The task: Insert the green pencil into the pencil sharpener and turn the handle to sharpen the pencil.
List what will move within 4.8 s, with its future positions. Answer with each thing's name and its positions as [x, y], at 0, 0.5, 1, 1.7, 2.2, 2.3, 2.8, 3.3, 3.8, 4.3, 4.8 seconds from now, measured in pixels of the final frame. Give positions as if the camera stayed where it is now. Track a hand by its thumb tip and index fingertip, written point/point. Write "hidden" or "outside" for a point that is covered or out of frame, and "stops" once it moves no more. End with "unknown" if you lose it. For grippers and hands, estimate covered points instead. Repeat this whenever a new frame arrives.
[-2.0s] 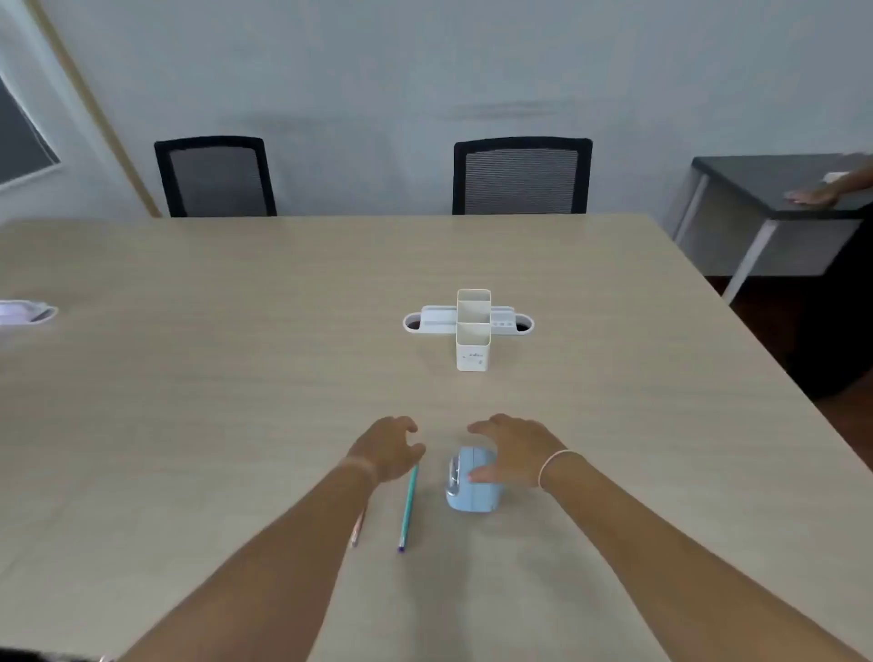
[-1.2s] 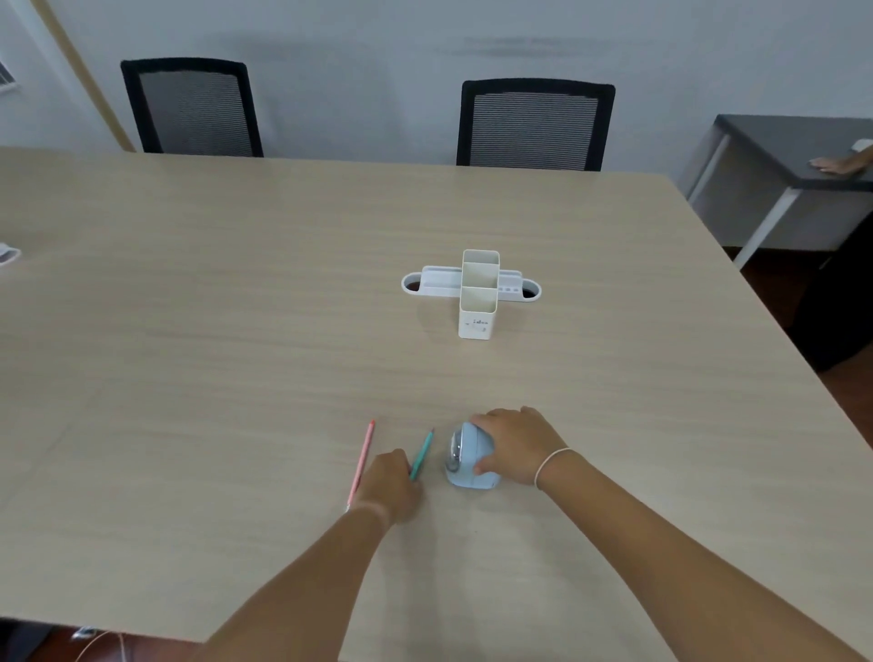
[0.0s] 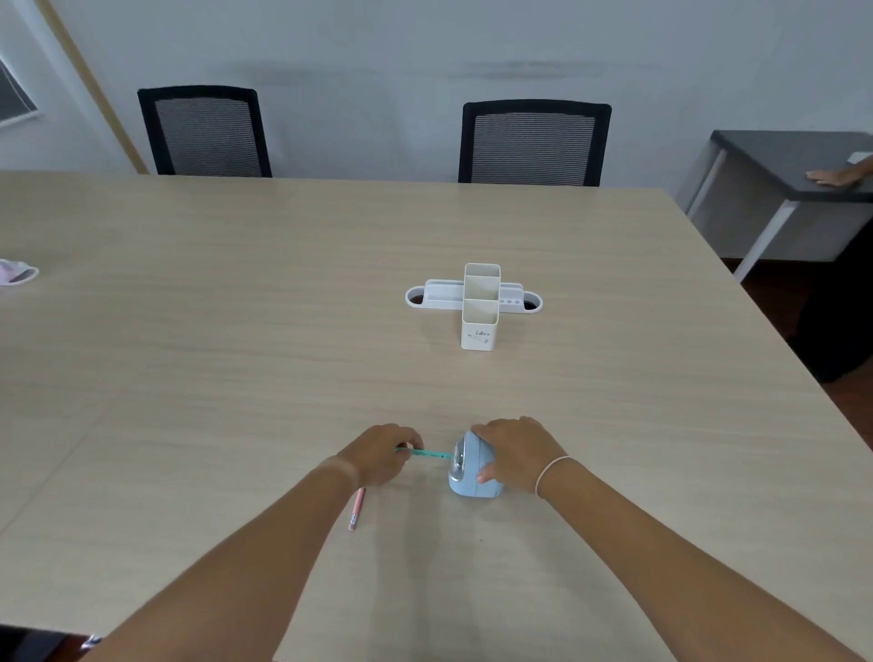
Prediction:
green pencil: [413, 452] [428, 451] stops
light blue crank pencil sharpener: [475, 465] [474, 466] [480, 465] [493, 465] stops
left hand: [406, 443]/[419, 448] [433, 450]/[444, 463] [441, 434]/[454, 412] [495, 492]/[489, 444] stops
right hand: [476, 470]/[473, 429] [473, 469]/[469, 426] [483, 445]/[483, 397] [533, 431]/[525, 428] [537, 486]/[532, 499] [537, 443]/[531, 455] [537, 457]/[528, 467] [535, 462]/[525, 472] [536, 471]/[526, 482] [537, 455]/[526, 465] [536, 463]/[525, 473]

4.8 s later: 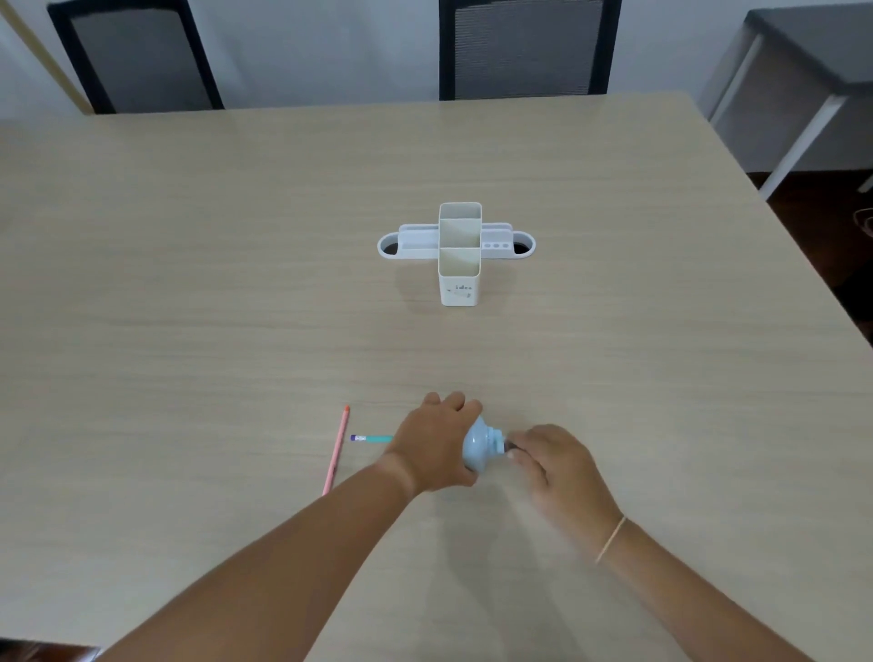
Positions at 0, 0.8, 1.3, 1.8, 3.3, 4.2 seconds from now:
right hand: [518, 448]/[506, 456] [511, 441]/[505, 450] [511, 420]/[507, 429] [508, 412]/[507, 428] [511, 425]/[506, 438] [515, 423]/[508, 431]

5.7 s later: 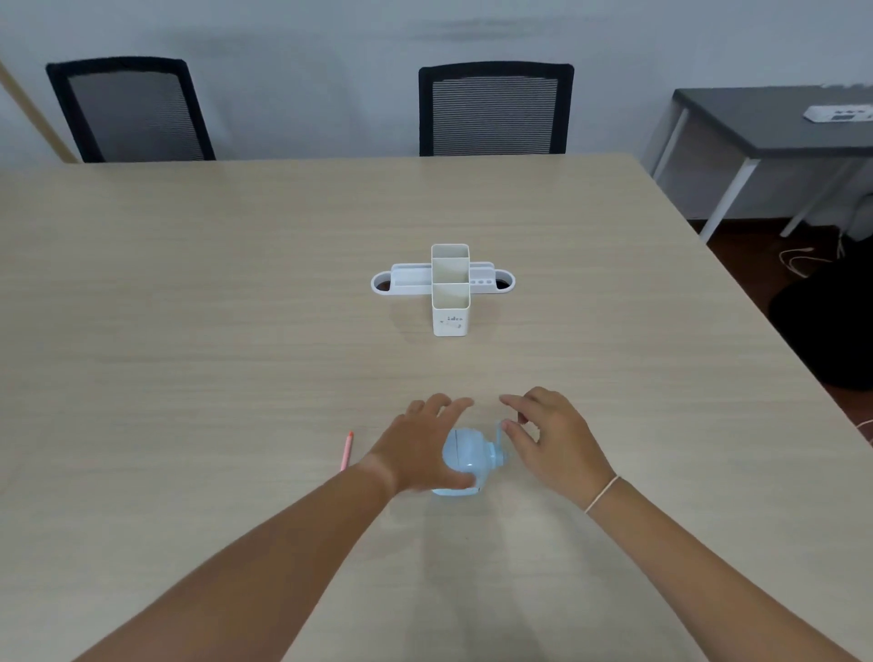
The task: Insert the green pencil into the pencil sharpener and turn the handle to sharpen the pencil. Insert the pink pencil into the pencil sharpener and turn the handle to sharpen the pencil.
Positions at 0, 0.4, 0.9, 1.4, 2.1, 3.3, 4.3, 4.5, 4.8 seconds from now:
green pencil: [399, 456] [399, 456] [410, 457] [338, 454] [379, 482] stops
pink pencil: [346, 465] [346, 465] [346, 465] [346, 465] [346, 465] [379, 459] [402, 457] stops
light blue crank pencil sharpener: [464, 460] [451, 464] [448, 465] [449, 466] [447, 467] [448, 467] [450, 466] [450, 465] [460, 463]
left hand: [475, 480]/[473, 398] [413, 489]/[415, 427] [405, 457]/[405, 467] [322, 461]/[325, 471] [379, 499]/[377, 492] [363, 465]/[376, 464] [409, 451]/[418, 463] [409, 446]/[418, 431] [441, 446]/[447, 406]
right hand: [504, 421]/[502, 402] [435, 465]/[431, 417] [435, 475]/[437, 434] [436, 474]/[441, 441] [436, 476]/[438, 435] [433, 474]/[435, 430] [434, 476]/[437, 437] [432, 477]/[432, 422] [489, 406]/[477, 379]

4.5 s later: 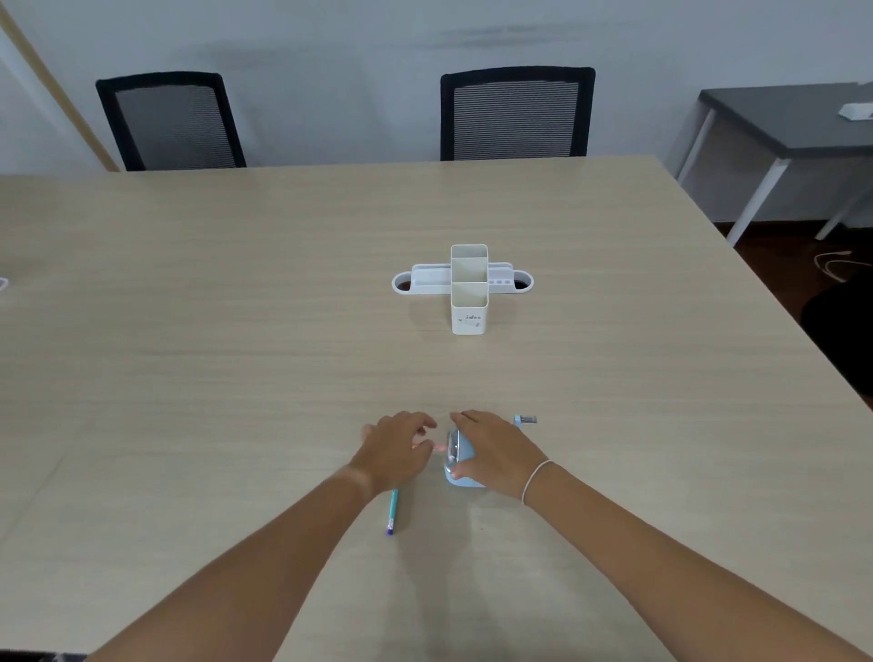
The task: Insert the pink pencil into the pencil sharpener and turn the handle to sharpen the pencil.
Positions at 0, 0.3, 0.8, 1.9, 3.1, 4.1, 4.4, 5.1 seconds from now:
light blue crank pencil sharpener: [467, 457] [476, 455] [490, 452] stops
left hand: [427, 438]/[435, 424] [458, 437]/[464, 400] [501, 485]/[493, 428] [497, 473]/[489, 432] [492, 476]/[489, 432] stops
right hand: [449, 468]/[449, 416] [506, 400]/[494, 374] [533, 417]/[527, 421] [532, 478]/[528, 487] [534, 483]/[525, 491] [530, 476]/[525, 488] [536, 430]/[527, 438] [538, 434]/[526, 440]

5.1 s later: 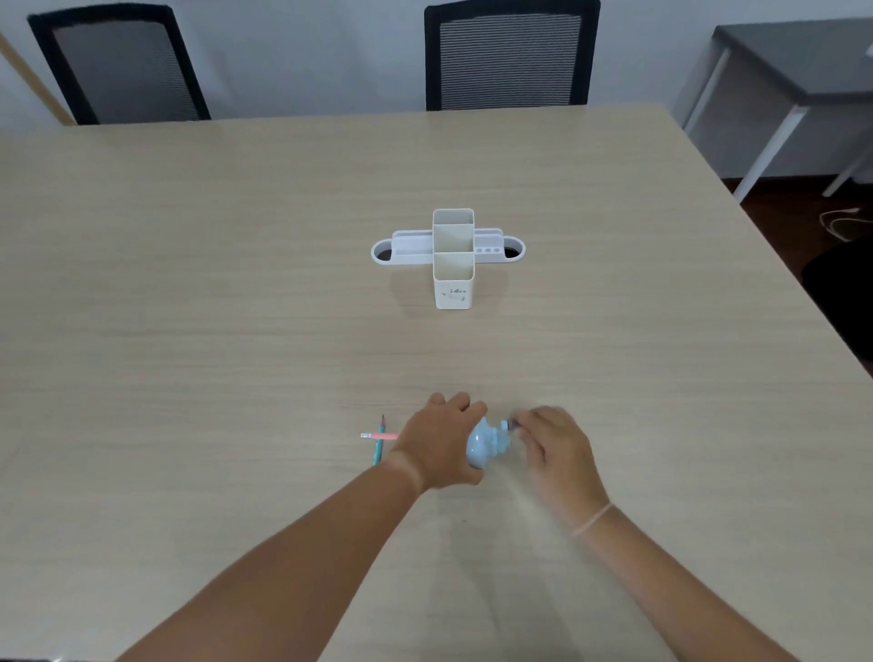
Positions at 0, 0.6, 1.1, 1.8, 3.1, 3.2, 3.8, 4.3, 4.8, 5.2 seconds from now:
right hand: [524, 425]/[512, 431] [524, 429]/[511, 435] [520, 478]/[507, 483] [519, 486]/[511, 498] [525, 484]/[513, 494] [527, 487]/[510, 487] [525, 466]/[510, 467] [523, 483]/[509, 490] [519, 490]/[511, 503] [521, 427]/[506, 430]

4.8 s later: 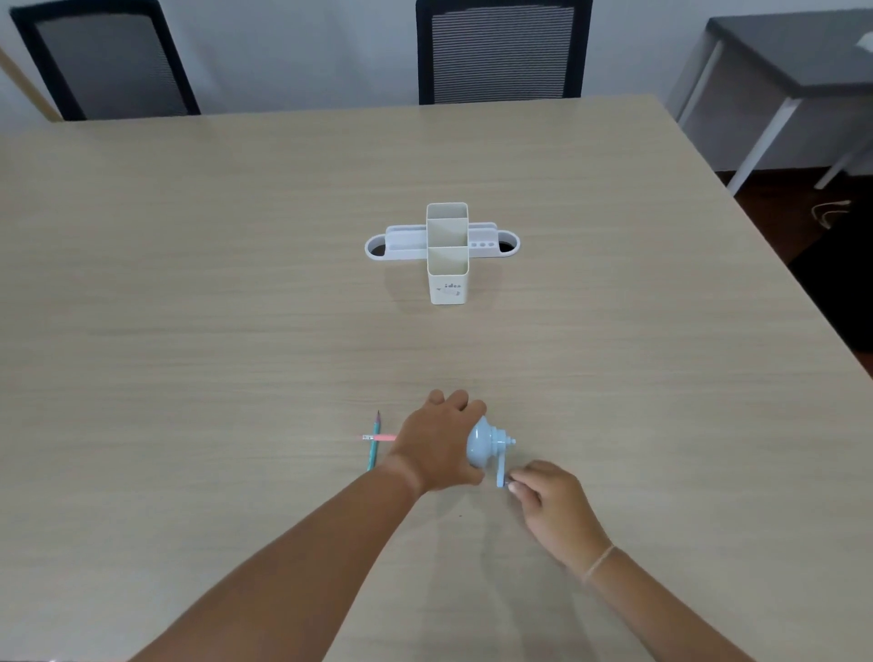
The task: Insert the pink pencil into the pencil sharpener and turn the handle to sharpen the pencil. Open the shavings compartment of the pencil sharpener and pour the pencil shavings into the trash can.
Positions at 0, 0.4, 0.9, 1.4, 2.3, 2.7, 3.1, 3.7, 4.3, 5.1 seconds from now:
pink pencil: [391, 438] [391, 438] [391, 438] [391, 438] [400, 442] [383, 457] [300, 447] [299, 505] [295, 592] [295, 592]
light blue crank pencil sharpener: [475, 444] [475, 441] [475, 442] [474, 441] [447, 451] [448, 451] [447, 449] [449, 449] [450, 451] [469, 443]
left hand: [478, 471]/[476, 418] [479, 470]/[474, 419] [478, 471]/[474, 418] [491, 479]/[492, 393] [419, 437]/[401, 448] [406, 433]/[405, 432] [314, 428]/[319, 427] [338, 463]/[346, 465] [375, 420]/[371, 412] [478, 461]/[475, 406]
right hand: [514, 483]/[507, 497] [516, 421]/[502, 424] [524, 430]/[510, 430] [523, 418]/[509, 411] [442, 450]/[439, 417] [450, 451]/[444, 434] [449, 446]/[443, 425] [447, 450]/[444, 424] [441, 439]/[436, 393] [491, 483]/[494, 447]

